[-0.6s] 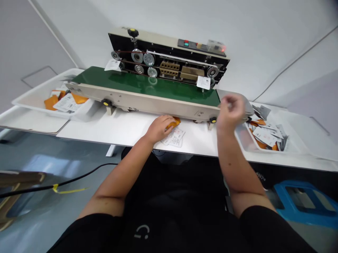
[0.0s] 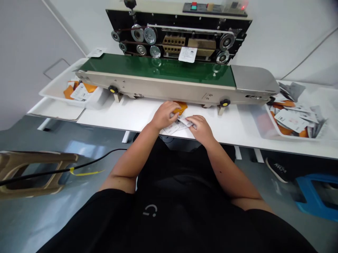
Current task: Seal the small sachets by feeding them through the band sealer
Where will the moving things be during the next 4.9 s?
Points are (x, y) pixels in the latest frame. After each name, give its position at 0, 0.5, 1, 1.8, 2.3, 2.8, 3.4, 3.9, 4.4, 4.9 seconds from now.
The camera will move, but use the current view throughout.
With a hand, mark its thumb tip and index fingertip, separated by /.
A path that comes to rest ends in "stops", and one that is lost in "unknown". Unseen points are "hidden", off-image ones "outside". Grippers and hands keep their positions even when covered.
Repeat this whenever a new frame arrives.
white printed sachet: (185, 122) (211, 103) (228, 52) (195, 49) (195, 49) (195, 49) (195, 49) (195, 49) (195, 49) hidden
white printed sachet: hidden (171, 129) (171, 129) (171, 126) (221, 93) (250, 54) (210, 54) stops
white printed sachet: hidden (182, 126) (182, 126) (182, 126) (182, 126) (182, 126) (181, 125) (206, 118) (199, 118) (237, 52)
left hand: (179, 114)/(181, 110) (182, 117)/(183, 112) (179, 115)/(180, 115) (171, 103)/(170, 105) (171, 103)/(170, 105) (170, 103)/(170, 107) (178, 115)/(183, 106) (175, 115)/(181, 110) (177, 112)/(180, 109) (176, 111)/(179, 109)
right hand: (189, 125)/(184, 119) (216, 107)/(213, 104) (230, 54)/(235, 56) (175, 131)/(167, 126) (229, 91)/(229, 93) (248, 57)/(244, 57) (182, 138)/(179, 126) (208, 118)/(209, 117) (209, 117)/(208, 115) (239, 59)/(233, 56)

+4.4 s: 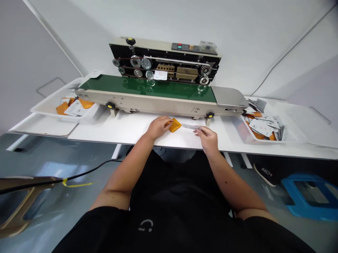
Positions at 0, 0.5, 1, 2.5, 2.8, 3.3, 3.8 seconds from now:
white printed sachet: (190, 127) (214, 78) (133, 66) stops
orange sachet: (175, 125) (174, 124) (175, 123) (214, 77) (206, 77) (189, 77) (189, 77)
left hand: (171, 124)/(173, 121) (170, 123)/(172, 121) (171, 124)/(170, 123) (171, 125)/(171, 127) (175, 133)/(177, 126) (172, 122)/(171, 119) (170, 122)/(171, 120)
right hand: (199, 127)/(198, 125) (217, 81)/(212, 79) (180, 126)/(176, 121) (223, 80)/(217, 77) (214, 78)/(212, 72) (186, 131)/(185, 127) (182, 134)/(181, 130)

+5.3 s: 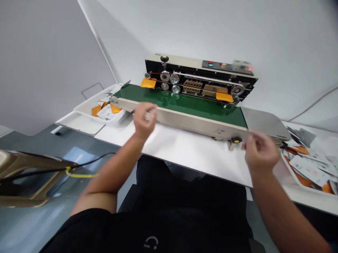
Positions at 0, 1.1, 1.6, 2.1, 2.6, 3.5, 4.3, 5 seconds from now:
bunch of white sachets: hidden hidden hidden hidden hidden hidden outside (261, 169)
left hand: (156, 111)/(158, 108) (115, 89)/(106, 91) (114, 90)/(107, 91) (172, 124)/(181, 120) (196, 148)/(195, 150) (196, 144)/(192, 147) (195, 144)/(191, 146) (194, 139)/(190, 142)

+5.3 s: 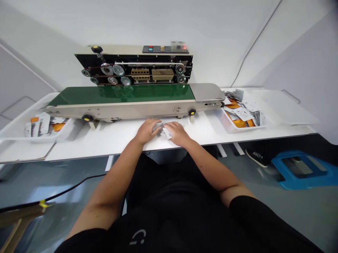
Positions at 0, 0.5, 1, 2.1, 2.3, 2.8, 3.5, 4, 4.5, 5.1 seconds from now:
bunch of white sachets: (165, 131) (165, 131) (158, 133) (158, 133) (158, 133) (158, 133) (158, 133) (165, 133) (166, 132) (162, 132)
white printed sachet: hidden hidden hidden (148, 126) (146, 128) (169, 93) (139, 87) stops
white printed sachet: hidden hidden hidden hidden hidden hidden hidden hidden (167, 134) (165, 123)
left hand: (161, 128)/(161, 123) (164, 131)/(165, 124) (164, 132)/(163, 122) (156, 124)/(157, 123) (156, 125)/(156, 120) (166, 136)/(168, 127) (163, 139)/(168, 134) (164, 139)/(167, 133) (164, 141)/(166, 129) (157, 124)/(154, 124)
right hand: (168, 135)/(162, 128) (165, 139)/(168, 123) unknown

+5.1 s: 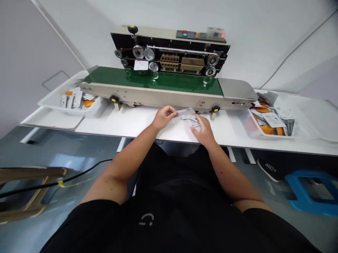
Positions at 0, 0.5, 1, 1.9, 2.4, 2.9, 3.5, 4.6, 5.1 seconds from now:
white printed sachet: (185, 114) (217, 78) (209, 71) (209, 71) (209, 71) (209, 71) (209, 71) hidden hidden
white printed sachet: hidden hidden hidden (187, 113) (196, 94) (164, 82) (101, 60) stops
white printed sachet: hidden hidden hidden hidden (192, 128) (192, 128) (193, 114) (209, 72) (209, 72)
white printed sachet: hidden hidden hidden hidden (196, 118) (196, 118) (196, 118) (196, 118) (191, 124)
left hand: (178, 114)/(174, 114) (181, 121)/(181, 118) (182, 123)/(184, 115) (181, 109)/(179, 111) (188, 125)/(190, 116) (188, 130)/(193, 121) (184, 113)/(182, 117) (188, 126)/(192, 116) (190, 120)/(186, 121)
right hand: (191, 127)/(193, 114) (217, 84)/(218, 85) unknown

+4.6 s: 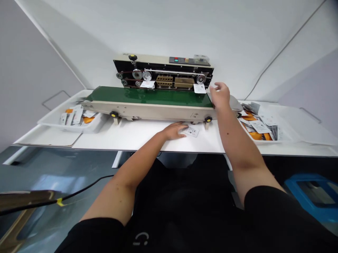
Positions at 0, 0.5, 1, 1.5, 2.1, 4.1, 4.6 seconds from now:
white printed sachet: (192, 131) (187, 135) (190, 131) (208, 96) (202, 91) (146, 82) (146, 82)
left hand: (185, 137)/(188, 127) (186, 131)/(183, 132) (185, 130)/(183, 129) (184, 129)/(182, 130) stops
right hand: (209, 88)/(209, 88) (193, 137)/(190, 135) (198, 131)/(198, 131) (213, 89)/(215, 89) (207, 85)/(209, 83) unknown

